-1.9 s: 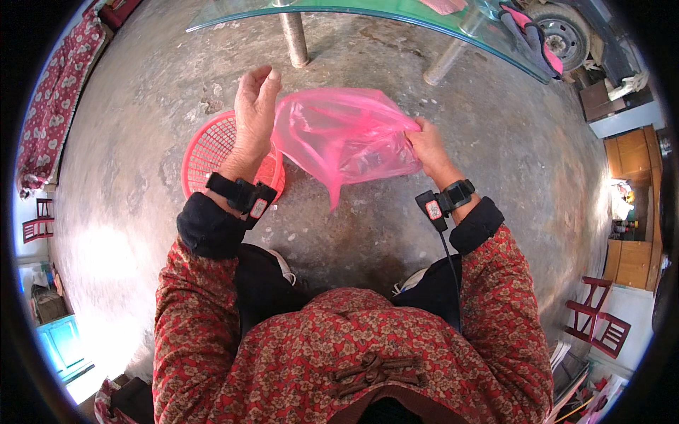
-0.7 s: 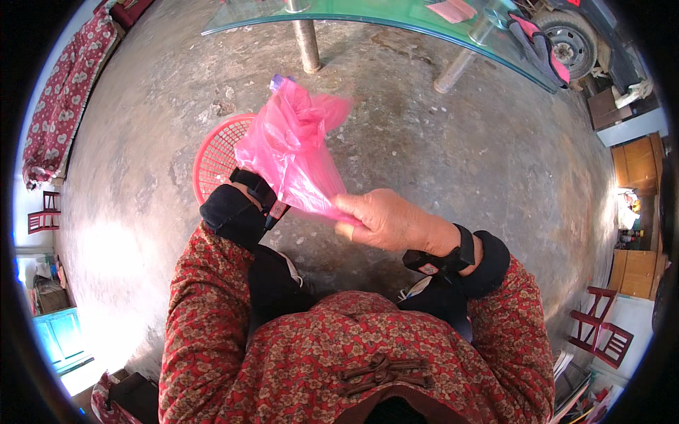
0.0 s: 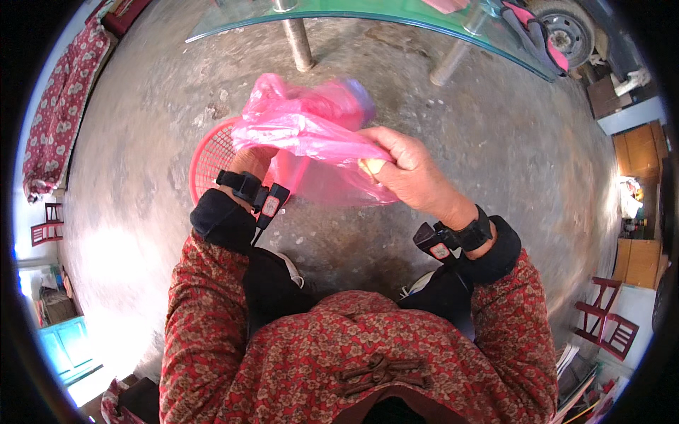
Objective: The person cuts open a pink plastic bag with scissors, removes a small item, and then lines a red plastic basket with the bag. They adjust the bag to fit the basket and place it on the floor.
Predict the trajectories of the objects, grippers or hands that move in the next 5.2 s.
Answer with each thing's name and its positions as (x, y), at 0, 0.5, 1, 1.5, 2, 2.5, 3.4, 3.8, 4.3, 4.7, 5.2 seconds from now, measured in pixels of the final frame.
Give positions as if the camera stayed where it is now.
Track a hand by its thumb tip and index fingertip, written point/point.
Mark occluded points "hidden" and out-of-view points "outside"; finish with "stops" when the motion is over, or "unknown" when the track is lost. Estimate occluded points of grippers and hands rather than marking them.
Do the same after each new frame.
pink plastic bag: (313, 138) (317, 127) (344, 145) (297, 147) (315, 150) (348, 185) (309, 139) (280, 129) (299, 136) (236, 147) (259, 195)
left hand: (306, 118)/(314, 111) (320, 134)/(326, 124) (335, 151)/(339, 139) (285, 132)/(290, 117) (295, 159)/(300, 142) (309, 157)/(313, 141) (263, 121)/(270, 109) (268, 113)/(277, 101) (277, 107)/(286, 96) (210, 132)/(218, 124) (245, 188)/(247, 177)
right hand: (369, 162)/(355, 144) (359, 167)/(347, 144) (339, 200)/(328, 181) (327, 275)/(320, 261) (364, 159)/(357, 155) (394, 131)/(385, 124) (365, 173)/(362, 174) (382, 129)/(386, 101) (383, 126)/(374, 116) (354, 150)/(344, 143) (322, 182)/(316, 183)

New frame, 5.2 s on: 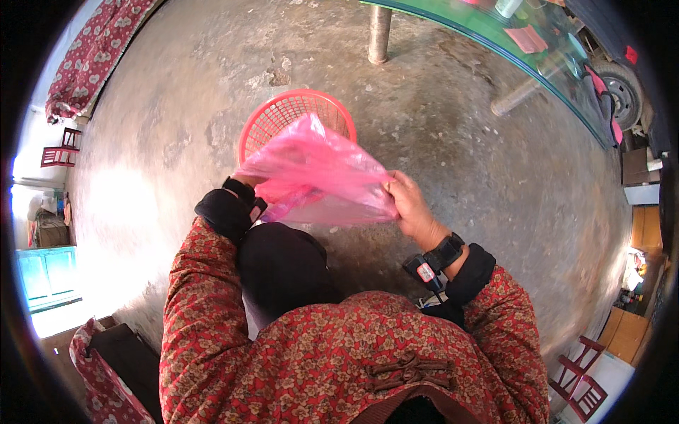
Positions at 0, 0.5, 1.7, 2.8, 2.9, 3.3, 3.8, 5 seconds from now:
pink plastic bag: (316, 175) (321, 169) (328, 179) (337, 176) (342, 174) (334, 175) (338, 168) (324, 156)
left hand: (304, 164)/(306, 153) (302, 185)/(304, 169) (319, 179)/(321, 172) (295, 182)/(302, 167) (298, 182)/(307, 165) (288, 156)/(298, 154) (302, 131)/(302, 122) (292, 114)/(291, 115)
right hand: (384, 180)/(376, 179) (396, 156)/(388, 154) (380, 170)/(381, 168) (413, 163)/(407, 160) (415, 164)/(410, 161) (416, 162)/(413, 164) (411, 165)/(407, 161) (383, 137)/(382, 141)

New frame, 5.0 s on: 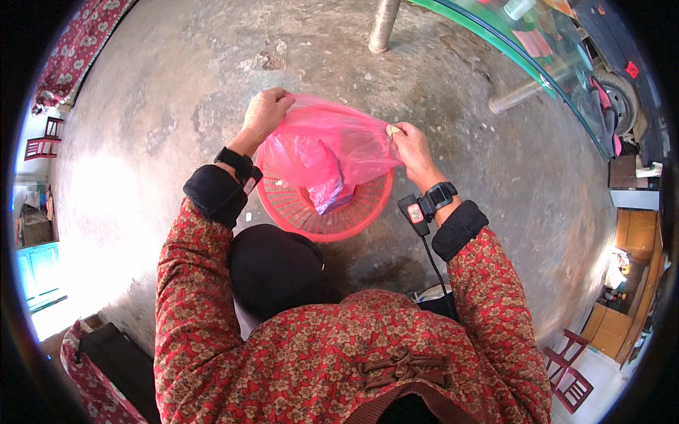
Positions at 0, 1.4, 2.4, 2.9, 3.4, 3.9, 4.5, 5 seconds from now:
pink plastic bag: (324, 146) (349, 125) (346, 193) (375, 196) (394, 184) (406, 186) (401, 189) (381, 207)
red plastic mesh basket: (325, 180) (376, 139) (382, 188) (404, 189) (404, 189) (429, 185) (426, 188) (406, 206)
left hand: (291, 100)/(289, 101) (300, 142)/(305, 153) (318, 157)/(316, 163) (338, 148)/(345, 109) (359, 125)/(358, 128) (373, 124)/(371, 129) (369, 122)/(369, 126) (385, 141)/(378, 137)
right hand: (387, 129)/(385, 133) (438, 145)/(423, 150) (354, 224)/(361, 200) (429, 160)/(425, 164) (450, 145)/(447, 147) (453, 145)/(451, 146) (453, 149)/(452, 150) (430, 154)/(434, 156)

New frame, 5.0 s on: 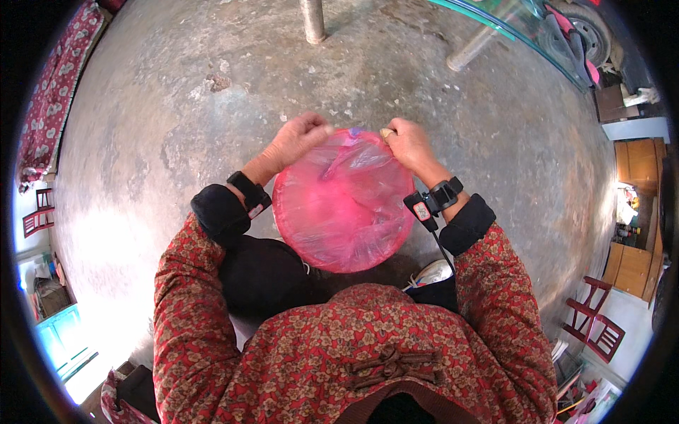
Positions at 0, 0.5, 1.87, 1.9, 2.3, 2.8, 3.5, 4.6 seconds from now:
pink plastic bag: (344, 199) (342, 209) (347, 214) (348, 214) (337, 169) (339, 171) (372, 181) (343, 141)
red plastic mesh basket: (344, 200) (342, 212) (348, 218) (348, 219) (340, 176) (342, 178) (353, 196) (331, 146)
left hand: (327, 133)/(322, 130) (324, 142)/(319, 139) (325, 156)/(319, 161) (322, 155)/(316, 159) (285, 138)/(283, 141) (288, 142)/(287, 144) (320, 145)/(316, 141) (287, 126)/(290, 129)
right hand: (383, 132)/(389, 133) (377, 142)/(378, 149) (398, 161)/(391, 164) (399, 161)/(392, 163) (406, 142)/(401, 146) (406, 142)/(408, 141) (358, 189)/(355, 178) (391, 138)/(393, 117)

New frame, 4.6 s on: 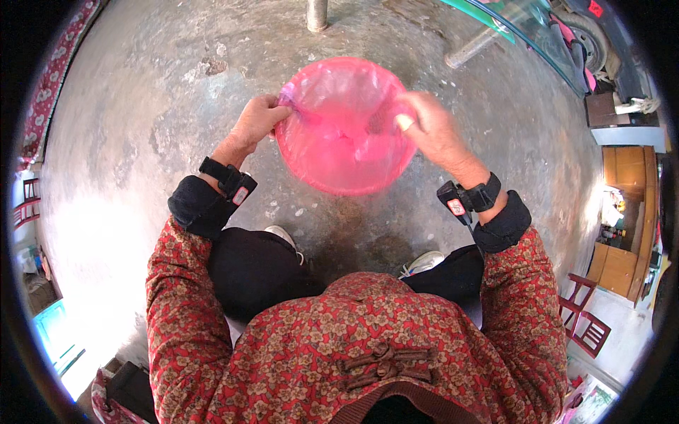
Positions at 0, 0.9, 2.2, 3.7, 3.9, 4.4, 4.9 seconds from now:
pink plastic bag: (346, 127) (316, 152) (350, 139) (365, 119) (365, 119) (356, 100) (355, 95)
red plastic mesh basket: (346, 128) (325, 153) (350, 140) (365, 121) (365, 120) (356, 105) (354, 97)
left hand: (290, 110)/(292, 113) (345, 158)/(343, 144) (299, 111)/(293, 116) (294, 136)/(298, 139) (303, 139)/(306, 144) (300, 114)/(302, 132) (297, 116)/(300, 133)
right hand: (397, 127)/(399, 106) (388, 141)/(388, 132) (423, 123)/(410, 129) (379, 180)/(378, 176) (376, 179)/(376, 174) (436, 110)/(436, 106) (396, 136)/(388, 138)

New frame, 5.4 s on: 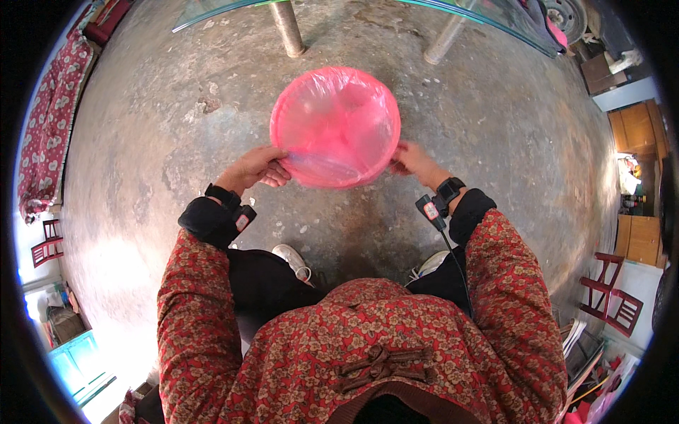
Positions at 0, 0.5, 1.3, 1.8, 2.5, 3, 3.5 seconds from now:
pink plastic bag: (335, 127) (323, 161) (317, 174) (320, 163) (371, 81) (363, 62) (367, 55)
red plastic mesh basket: (335, 129) (323, 162) (317, 174) (321, 164) (371, 83) (363, 68) (366, 60)
left hand: (285, 149)/(288, 165) (272, 137)/(269, 144) (331, 182)/(333, 171) (329, 178)/(322, 170) (297, 208)/(304, 188) (303, 212)/(306, 194) (310, 196)/(313, 181)
right hand: (389, 146)/(387, 152) (386, 149)/(387, 158) (365, 165)/(364, 159) (372, 160)/(375, 156) (407, 107)/(404, 107) (386, 98)/(385, 102) (527, 24)/(543, 8)

